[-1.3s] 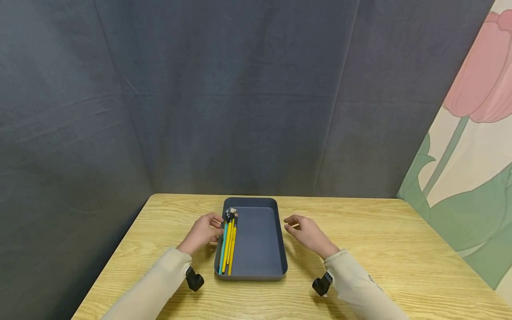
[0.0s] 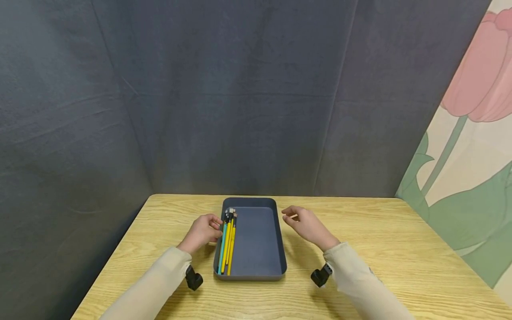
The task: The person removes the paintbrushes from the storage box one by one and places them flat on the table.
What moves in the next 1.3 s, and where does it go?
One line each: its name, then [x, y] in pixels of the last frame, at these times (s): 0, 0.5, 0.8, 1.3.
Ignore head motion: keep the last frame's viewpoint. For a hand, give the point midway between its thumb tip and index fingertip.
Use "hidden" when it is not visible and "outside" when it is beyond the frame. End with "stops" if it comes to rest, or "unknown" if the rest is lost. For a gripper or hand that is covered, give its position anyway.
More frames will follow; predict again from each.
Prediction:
right hand: [288, 215] [277, 204] [267, 201] [252, 206]

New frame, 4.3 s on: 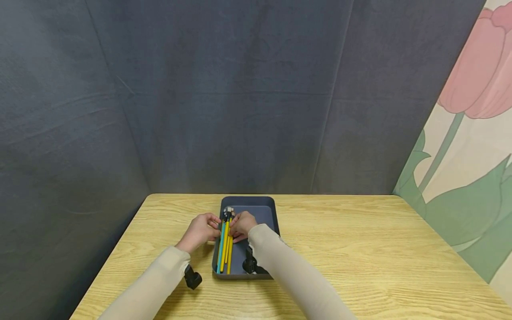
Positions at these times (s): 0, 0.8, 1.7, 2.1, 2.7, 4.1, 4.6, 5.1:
long yellow paintbrush: [230, 243] [237, 239] [284, 219] [290, 227] [288, 237] [287, 239] [288, 243] [288, 243]
right hand: [235, 231] [240, 224] [288, 203] [293, 212] [291, 223] [289, 225] [293, 219] [284, 204]

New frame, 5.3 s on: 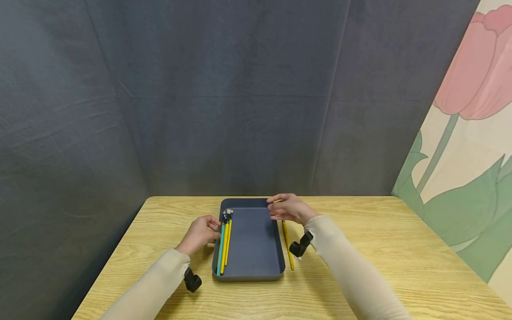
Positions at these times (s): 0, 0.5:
right hand: [274, 205] [253, 207]

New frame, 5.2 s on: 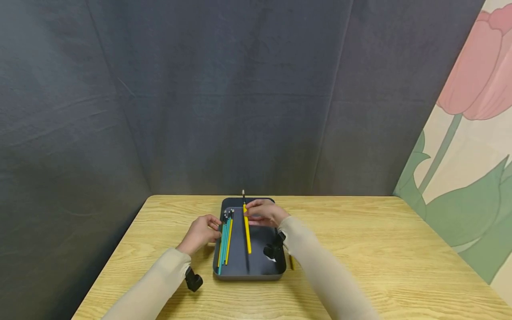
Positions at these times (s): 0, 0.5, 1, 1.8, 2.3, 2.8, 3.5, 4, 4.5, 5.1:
thick yellow paintbrush: [246, 222] [273, 218] [293, 221] [295, 233] stops
right hand: [251, 211] [278, 207] [297, 211] [299, 221] [297, 224] [296, 226] [296, 225] [296, 225] [298, 222] [291, 208]

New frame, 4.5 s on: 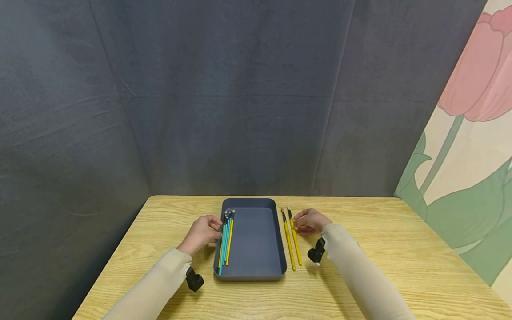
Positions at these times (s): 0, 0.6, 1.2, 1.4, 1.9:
right hand: [299, 223] [293, 208] [269, 204] [261, 206] [246, 213]

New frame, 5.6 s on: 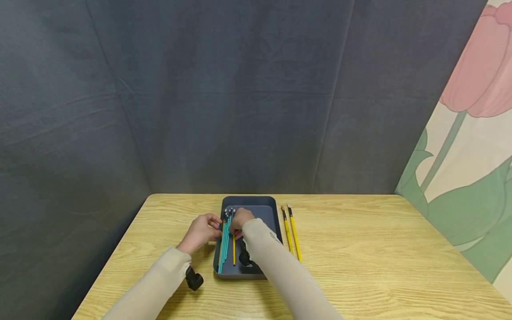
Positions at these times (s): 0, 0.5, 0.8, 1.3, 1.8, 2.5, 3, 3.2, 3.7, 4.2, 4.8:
thin yellow paintbrush: [234, 236] [235, 235] [236, 231] [246, 219] [272, 212] [298, 226] [300, 233] stops
right hand: [239, 232] [238, 229] [239, 223] [250, 211] [277, 204] [302, 217] [304, 223] stops

